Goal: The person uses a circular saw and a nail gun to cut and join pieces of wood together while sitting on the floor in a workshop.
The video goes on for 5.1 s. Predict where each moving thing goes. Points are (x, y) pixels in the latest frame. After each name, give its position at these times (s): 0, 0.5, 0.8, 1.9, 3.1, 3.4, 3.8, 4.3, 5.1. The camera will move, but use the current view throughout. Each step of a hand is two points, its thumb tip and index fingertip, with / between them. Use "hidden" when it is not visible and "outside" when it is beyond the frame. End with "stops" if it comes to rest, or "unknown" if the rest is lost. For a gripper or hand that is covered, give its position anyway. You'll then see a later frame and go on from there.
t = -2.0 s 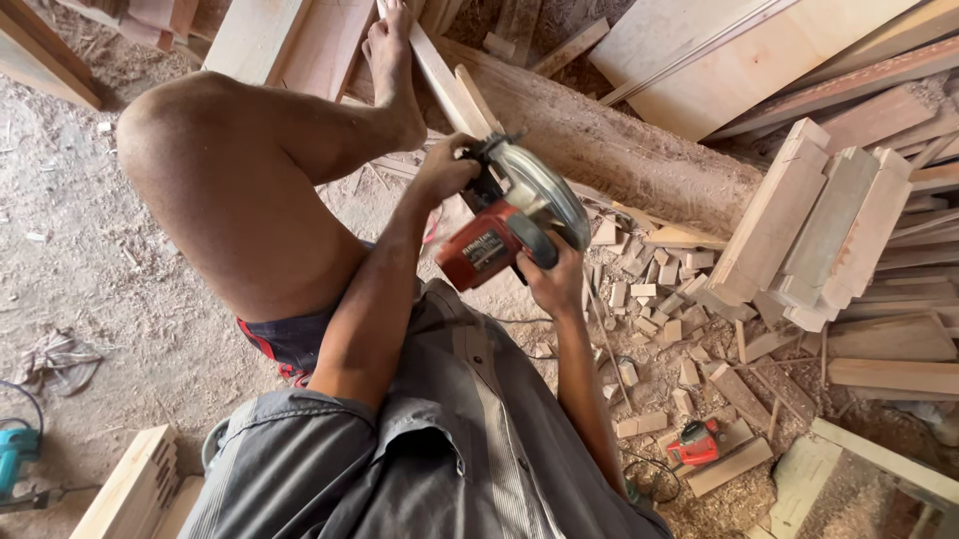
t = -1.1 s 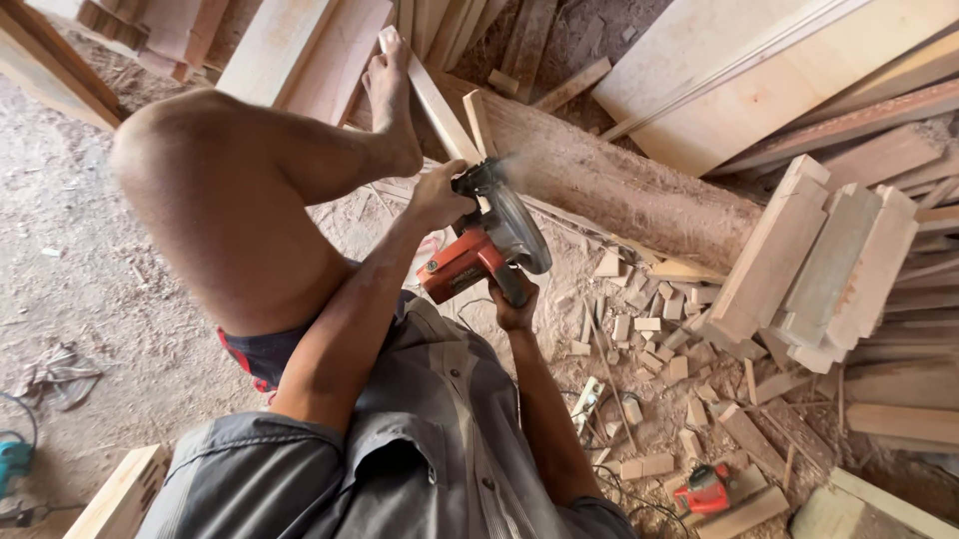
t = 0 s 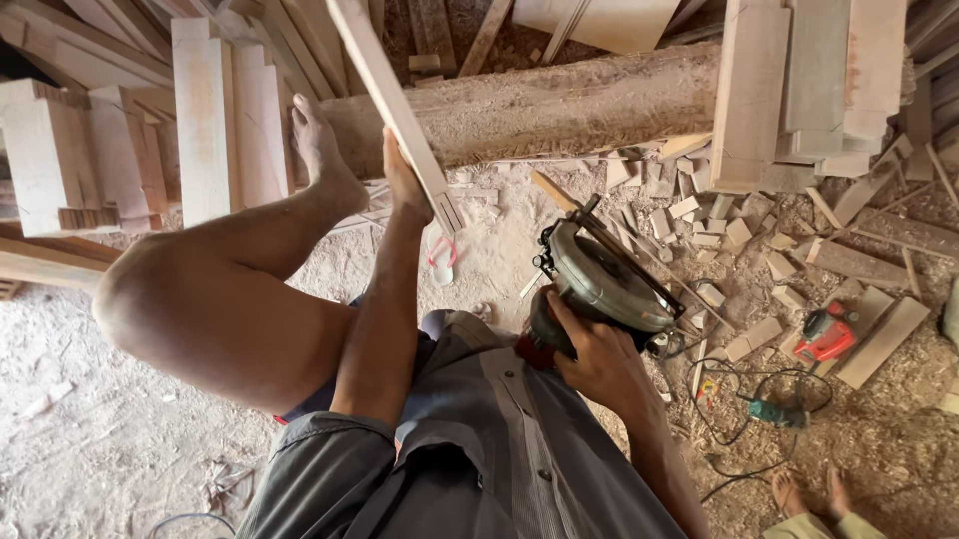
red circular saw: (596, 292) (605, 309) (612, 332) (629, 398) (595, 318) (595, 318) (595, 310) (568, 296) (461, 226)
pale wooden board with notched ends: (393, 105) (462, 88) (491, 72) (742, 74) stops
pinkish wooden board with notched ends: (201, 123) (201, 123) (201, 123) (201, 123) (200, 151) (255, 79) (349, 142) (351, 149) (328, 147)
left hand: (381, 133)/(424, 140) (439, 103)/(489, 131) (469, 108)/(511, 142) (516, 176)/(517, 168) (252, 177)/(244, 184) (255, 121)/(257, 133) (391, 166)/(372, 173) (407, 154)/(389, 169) (408, 199)/(403, 173)
right hand: (562, 356)/(554, 292) (560, 369)/(562, 306) (567, 380)/(572, 319) (604, 419)/(632, 379) (580, 353)/(588, 299) (578, 349)/(590, 296) (585, 349)/(593, 300) (573, 330)/(581, 292) (471, 250)/(475, 242)

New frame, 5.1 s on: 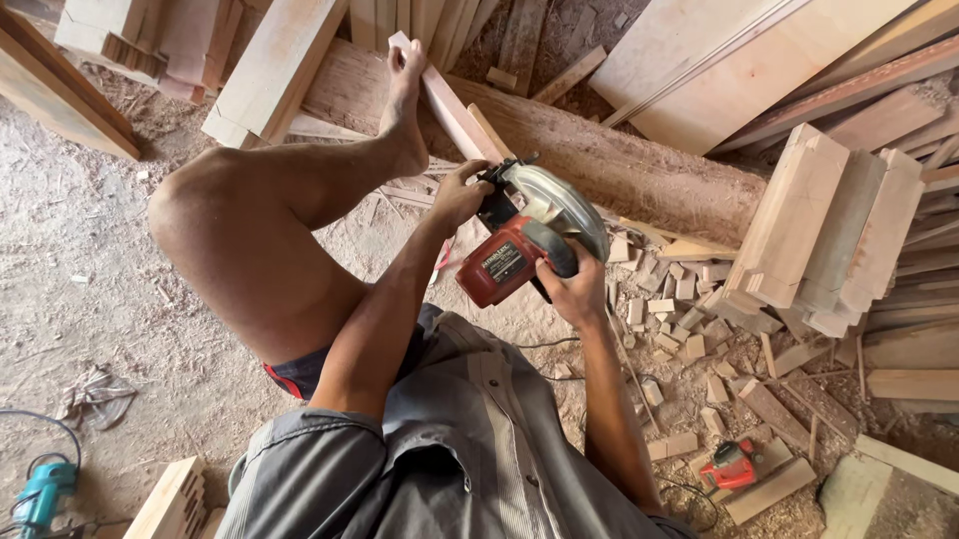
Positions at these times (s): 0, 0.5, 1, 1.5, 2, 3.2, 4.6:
red circular saw: (532, 237) (531, 234) (521, 224) (528, 233) (517, 229) (507, 234) (580, 285)
left hand: (488, 190)/(491, 164) (489, 188)/(493, 165) (483, 177)/(491, 158) (489, 191)/(495, 168) (482, 183)/(488, 163) (481, 200)/(478, 161) (457, 179)/(457, 173)
right hand: (541, 263)/(545, 257) (542, 265)/(545, 258) (534, 258)/(538, 258) (539, 269)/(544, 265) (529, 270)/(533, 266) (519, 283)/(524, 271) (580, 322)/(585, 294)

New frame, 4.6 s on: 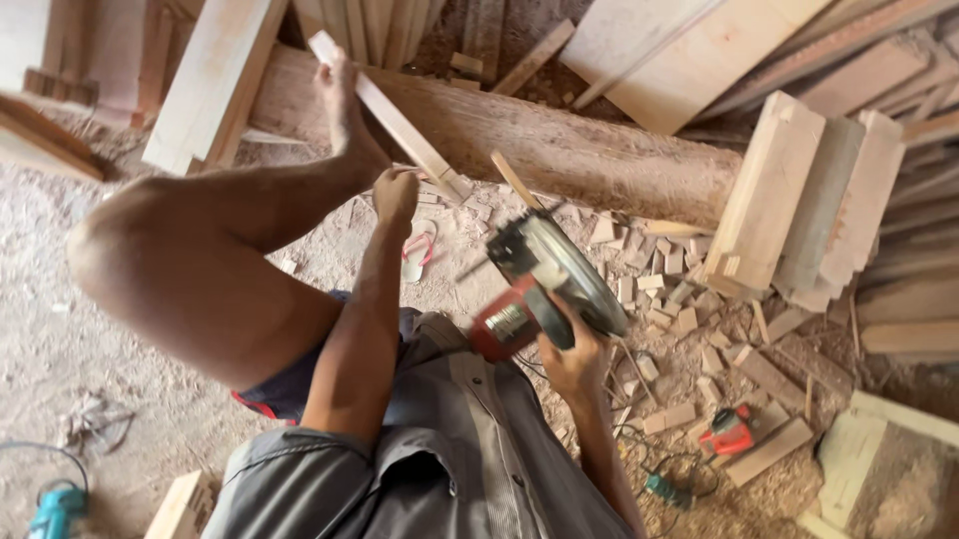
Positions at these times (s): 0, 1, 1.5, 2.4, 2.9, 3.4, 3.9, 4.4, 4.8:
red circular saw: (544, 284) (485, 224) (480, 214) (482, 218) (476, 221) (474, 229) (562, 309) stops
pinkish wooden board with notched ends: (391, 120) (391, 120) (391, 120) (391, 120) (391, 120) (391, 120) (378, 116) (404, 88) (439, 42)
left hand: (416, 181)/(416, 173) (442, 188)/(445, 162) (439, 179)/(443, 156) (440, 183)/(442, 163) (433, 181)/(432, 159) (434, 185)/(429, 155) (419, 140)/(405, 145) (389, 116)/(436, 133) (430, 37)/(420, 15)
right hand: (547, 322)/(550, 294) (497, 261)/(502, 257) (488, 251)/(493, 244) (492, 257)/(495, 251) (494, 262)/(499, 250) (495, 272)/(499, 247) (548, 340)/(548, 306) (558, 342)/(557, 312) (557, 351)/(556, 311)

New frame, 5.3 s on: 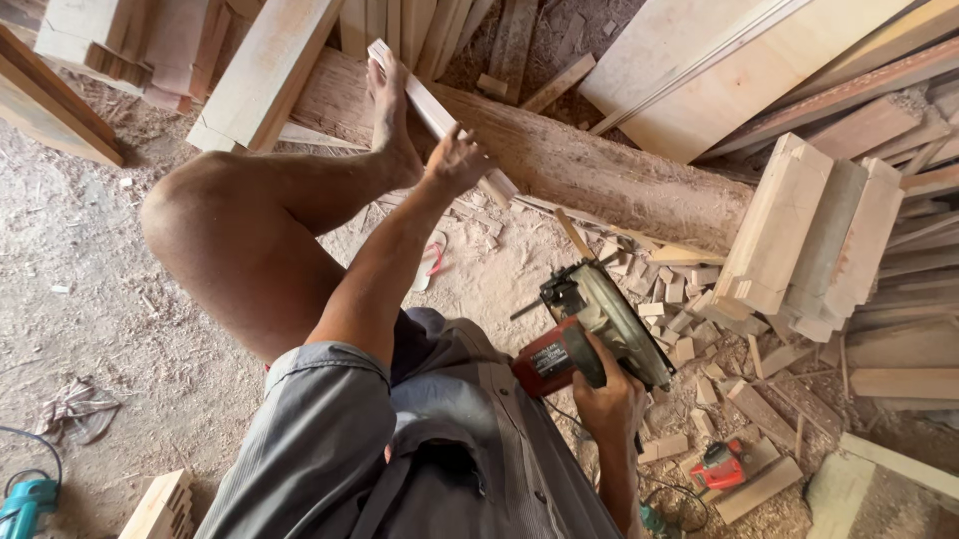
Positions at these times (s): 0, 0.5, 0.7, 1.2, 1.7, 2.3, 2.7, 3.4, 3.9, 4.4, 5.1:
red circular saw: (592, 332) (532, 256) (527, 249) (518, 236) (515, 234) (513, 228) (521, 241) (505, 234) (511, 254) (564, 319) (575, 315)
pinkish wooden board with notched ends: (441, 121) (427, 121) (427, 121) (427, 121) (427, 121) (427, 121) (427, 121) (427, 121) (427, 121) (412, 128) (407, 122)
left hand: (470, 182)/(497, 169) (485, 205)/(478, 181) (481, 208)/(476, 179) (474, 196)/(477, 175) (476, 194)/(478, 179) (475, 187)/(476, 172) (476, 201)/(477, 182) (463, 193)/(462, 170) (468, 197)/(462, 173) (452, 175)/(444, 183) (439, 189)/(441, 187)
right hand: (585, 367)/(592, 331) (541, 289)/(545, 258) (535, 282)/(540, 265) (529, 270)/(533, 265) (527, 266)/(534, 257) (523, 268)/(528, 254) (528, 276)/(532, 265) (519, 277)/(525, 271) (524, 296)/(529, 268) (551, 358)/(553, 325) (565, 348)/(570, 325)

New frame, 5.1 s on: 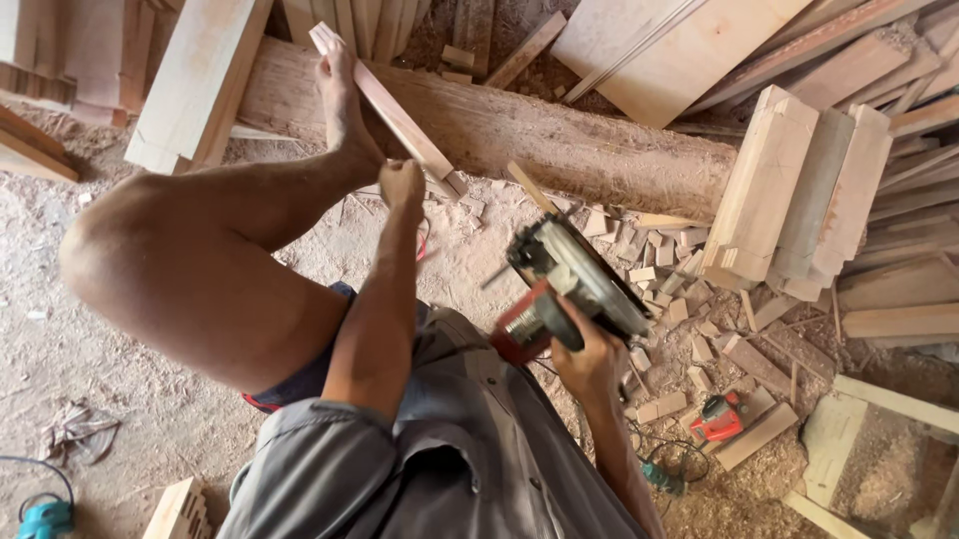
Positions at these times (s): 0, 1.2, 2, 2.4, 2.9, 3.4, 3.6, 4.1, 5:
red circular saw: (566, 287) (472, 216) (484, 226) (469, 215) (455, 213) (455, 224) (502, 274) (555, 307) (566, 322)
pinkish wooden board with notched ends: (390, 114) (390, 114) (390, 114) (390, 114) (390, 114) (390, 114) (370, 116) (378, 103) (445, 74)
left hand: (415, 170)/(417, 167) (424, 175)/(430, 153) (438, 186)/(435, 153) (425, 171)/(424, 149) (412, 171)/(412, 150) (417, 173)/(410, 145) (420, 151)/(406, 147) (375, 136)/(405, 137) (414, 103)/(464, 124)
right hand: (560, 322)/(563, 298) (485, 256)/(492, 256) (496, 268)/(503, 266) (481, 256)/(485, 251) (474, 260)/(479, 257) (476, 269)/(480, 254) (508, 310)/(516, 287) (520, 360)/(528, 320) (522, 374)/(532, 308)

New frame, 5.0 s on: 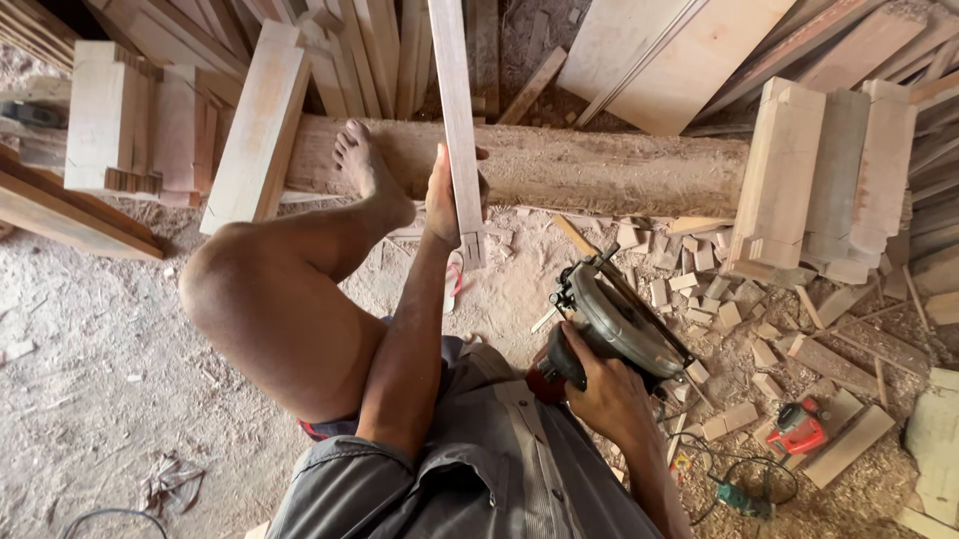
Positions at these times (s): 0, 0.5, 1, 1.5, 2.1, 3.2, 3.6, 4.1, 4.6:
red circular saw: (607, 329) (646, 384) (648, 459) (656, 423) (647, 370) (613, 350) (533, 292) (540, 280) (529, 266)
pinkish wooden board with notched ends: (457, 120) (567, 190) (832, 193) stops
pale wooden board with notched ends: (256, 127) (256, 127) (256, 127) (256, 127) (325, 104) (435, 173) (425, 167) stops
left hand: (437, 148)/(484, 158) (559, 213)/(538, 200) (792, 230)/(737, 167) (478, 153)/(457, 146) (342, 147)/(300, 129) (487, 200)/(468, 214) (490, 250)/(487, 229) (492, 247)/(485, 218) (487, 230)/(489, 213)
right hand: (569, 384)/(572, 320) (603, 423)/(619, 360) (613, 480)/(641, 434) (622, 449)/(649, 396) (613, 412)/(626, 356) (615, 392)/(630, 359) (546, 332)/(547, 299) (555, 318)/(551, 309) (546, 307)/(550, 299)

